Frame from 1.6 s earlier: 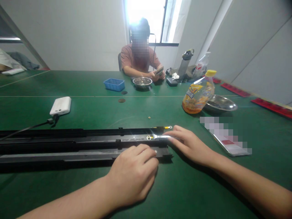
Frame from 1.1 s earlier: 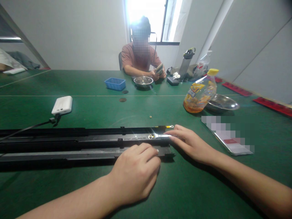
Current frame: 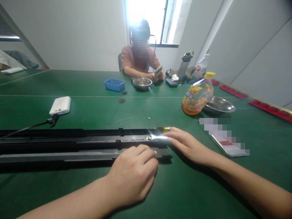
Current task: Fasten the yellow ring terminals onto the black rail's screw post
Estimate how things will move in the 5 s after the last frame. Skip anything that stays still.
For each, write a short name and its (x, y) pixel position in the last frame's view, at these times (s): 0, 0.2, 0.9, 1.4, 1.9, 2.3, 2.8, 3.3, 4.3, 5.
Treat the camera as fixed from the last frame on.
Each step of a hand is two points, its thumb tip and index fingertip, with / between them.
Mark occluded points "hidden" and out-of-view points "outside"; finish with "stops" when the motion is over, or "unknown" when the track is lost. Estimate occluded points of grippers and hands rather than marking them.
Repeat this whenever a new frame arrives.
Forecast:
small silver wrench: (160, 138) (160, 139) (159, 137) (159, 137) (163, 133) (163, 132) (163, 134) (163, 137) (163, 133) (162, 135)
right hand: (166, 139)/(159, 139) (168, 140)/(159, 140) (165, 136)/(159, 138) (168, 141)/(159, 137) (171, 128)/(166, 130) (171, 126)/(170, 127) (171, 127)/(170, 130) (171, 134)/(171, 139) (170, 129)/(171, 132) (169, 130)/(171, 134)

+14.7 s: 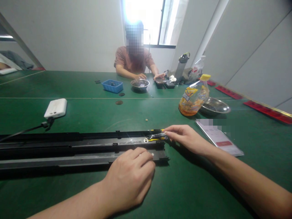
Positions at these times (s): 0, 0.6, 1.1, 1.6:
right hand: (163, 133)/(162, 136) (163, 132)/(161, 135) (163, 133)/(161, 136) (164, 139)/(160, 141)

